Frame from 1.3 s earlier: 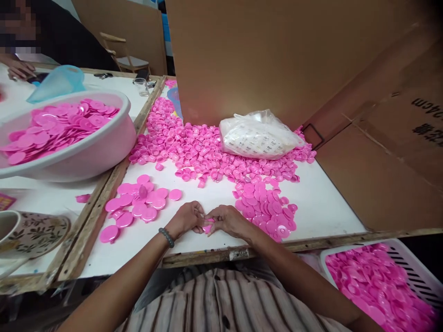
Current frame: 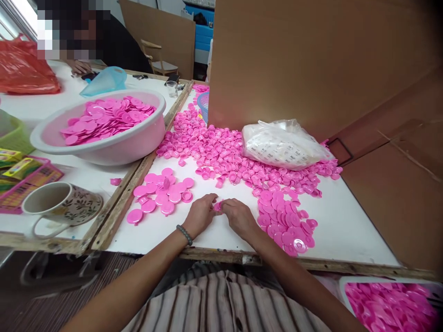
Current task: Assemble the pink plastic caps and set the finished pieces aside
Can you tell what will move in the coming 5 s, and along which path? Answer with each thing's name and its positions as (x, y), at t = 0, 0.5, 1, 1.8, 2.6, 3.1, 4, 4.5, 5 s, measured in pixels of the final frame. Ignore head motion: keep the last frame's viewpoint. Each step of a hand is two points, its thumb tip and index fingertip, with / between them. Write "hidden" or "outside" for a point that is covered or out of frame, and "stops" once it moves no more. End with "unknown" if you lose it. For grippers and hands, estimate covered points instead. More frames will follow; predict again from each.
pink plastic disc cap: (218, 207) (215, 209) (214, 208) (215, 211) (215, 211) (218, 212) (197, 200) (186, 194) (186, 194)
pink plastic disc cap: hidden hidden hidden hidden hidden hidden (231, 201) (224, 204) (220, 204)
left hand: (219, 211)/(218, 199) (213, 212)/(219, 200) (213, 212)/(219, 201) (218, 212)/(208, 206) (213, 215)/(210, 209) (221, 216)/(221, 206) (205, 202)/(205, 194) (225, 210)/(225, 208) (219, 207)/(219, 196)
right hand: (225, 209)/(221, 214) (224, 210)/(220, 214) (221, 212)/(216, 215) (219, 214)/(212, 209) (219, 213)/(219, 214) (250, 196)/(250, 189) (236, 206)/(230, 208) (248, 201)/(244, 202) (250, 194)/(245, 189)

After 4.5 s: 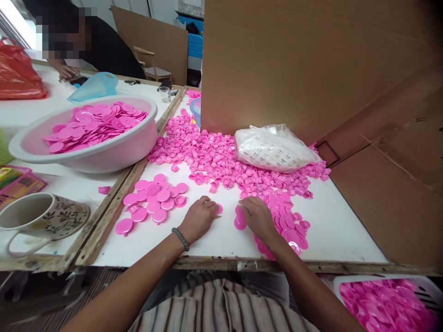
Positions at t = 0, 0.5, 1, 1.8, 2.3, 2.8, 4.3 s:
small pink plastic cap: hidden hidden hidden (214, 196) (216, 200) (212, 205) hidden
left hand: (219, 216)/(220, 213) (213, 212)/(213, 202) (214, 212)/(212, 200) (214, 212)/(212, 200) (213, 212)/(211, 197) (211, 212)/(211, 198) (220, 214)/(211, 211)
right hand: (242, 206)/(239, 207) (244, 199)/(239, 193) (248, 199)/(245, 201) (222, 197)/(218, 195) (221, 203)/(217, 206) (218, 214)/(213, 214) (217, 217)/(216, 215)

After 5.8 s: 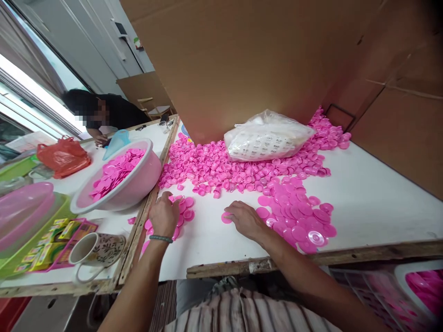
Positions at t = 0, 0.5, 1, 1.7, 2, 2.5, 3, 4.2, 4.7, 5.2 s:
pink plastic disc cap: (226, 218) (225, 216) (226, 216) (222, 218) (220, 218) (220, 216) (221, 219) (223, 221) (225, 221) (218, 226)
pink plastic disc cap: hidden hidden hidden hidden hidden hidden hidden hidden (235, 211) (224, 215)
left hand: (179, 197)/(175, 195) (218, 201)/(218, 201) (195, 190)/(193, 185) (226, 222)/(222, 209) (221, 223)/(222, 210) (221, 217)/(219, 212) (223, 215)/(215, 216) (226, 218)/(218, 217) (232, 215)/(220, 216) (225, 223)/(214, 220)
right hand: (228, 215)/(227, 218) (229, 219)/(229, 215) (229, 203)/(224, 199) (229, 216)/(227, 222) (226, 218)/(225, 224) (224, 211)/(222, 216) (220, 222)/(219, 219) (226, 211)/(223, 209) (237, 207)/(236, 202) (226, 220)/(220, 226)

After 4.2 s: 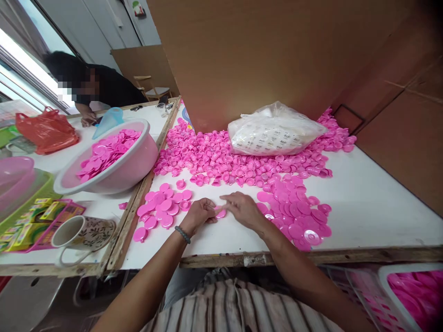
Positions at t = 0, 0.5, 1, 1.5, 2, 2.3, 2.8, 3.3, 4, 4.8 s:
pink plastic disc cap: (221, 213) (222, 213) (215, 218) (195, 209) (155, 189) hidden hidden hidden hidden hidden
pink plastic disc cap: hidden (237, 205) (226, 209) (213, 213) (213, 213) (213, 213) (213, 213) (206, 210) (200, 209) (205, 214)
small pink plastic cap: hidden hidden hidden hidden hidden hidden (227, 200) (221, 206) (219, 206) hidden
left hand: (224, 211)/(216, 209) (230, 208)/(218, 208) (223, 215)/(212, 211) (202, 207)/(195, 206) (163, 186)/(158, 189) (163, 187)/(159, 183) (221, 221)/(218, 204) (221, 215)/(218, 204) (219, 215)/(218, 204) (220, 214)/(214, 210)
right hand: (225, 204)/(222, 201) (236, 201)/(235, 195) (224, 213)/(217, 219) (234, 195)/(231, 197) (221, 195)/(217, 194) (217, 191)/(217, 197) (227, 203)/(225, 207) (227, 211)/(219, 214) (225, 214)/(219, 214) (218, 219)/(218, 213)

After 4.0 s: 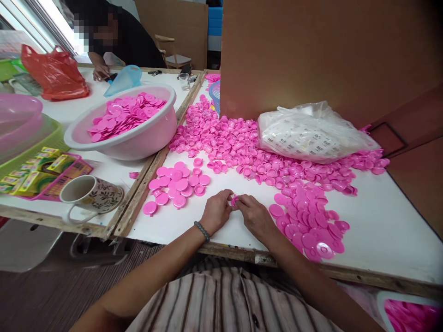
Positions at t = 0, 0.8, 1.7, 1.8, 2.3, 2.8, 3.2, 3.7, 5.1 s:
pink plastic disc cap: (233, 201) (242, 208) (253, 211) (254, 211) (255, 207) (197, 171) hidden hidden hidden
pink plastic disc cap: hidden hidden hidden hidden hidden (258, 215) (243, 203) (241, 205) (233, 205)
left hand: (232, 207)/(234, 196) (235, 207)/(229, 201) (240, 212)/(233, 202) (241, 212)/(233, 202) (244, 214)/(234, 205) (192, 169)/(186, 168) (179, 169)/(176, 165) (245, 210)/(244, 199) (241, 205)/(230, 199)
right hand: (240, 208)/(232, 206) (234, 212)/(233, 205) (235, 215)/(234, 210) (234, 218)/(235, 209) (235, 213)/(235, 208) (277, 214)/(270, 215) (247, 191)/(247, 197) (248, 183)/(249, 190) (236, 208)/(234, 203)

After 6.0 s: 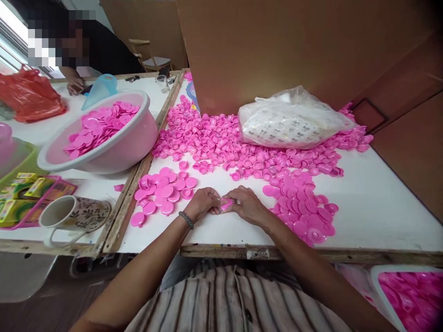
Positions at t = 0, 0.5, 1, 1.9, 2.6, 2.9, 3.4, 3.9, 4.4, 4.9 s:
pink plastic disc cap: (226, 204) (218, 198) (192, 182) stops
pink plastic disc cap: hidden hidden (251, 201) (237, 197) (234, 198) (234, 197) (234, 199) (235, 200) (233, 203) (231, 207)
left hand: (229, 202)/(220, 198) (221, 198)/(214, 194) (220, 193)/(220, 188) (239, 204)/(236, 189) (236, 202)/(237, 188) (239, 200)/(236, 194) (238, 195)/(228, 198) (238, 199)/(228, 195) (238, 205)/(228, 198) (236, 202)/(225, 197)
right hand: (225, 207)/(224, 202) (231, 190)/(230, 182) (255, 189)/(255, 196) (244, 196)/(240, 203) (244, 199)/(238, 203) (240, 195)/(237, 199) (235, 204)/(232, 194) (231, 204)/(232, 199) (232, 208)/(229, 204) (231, 207)/(231, 203)

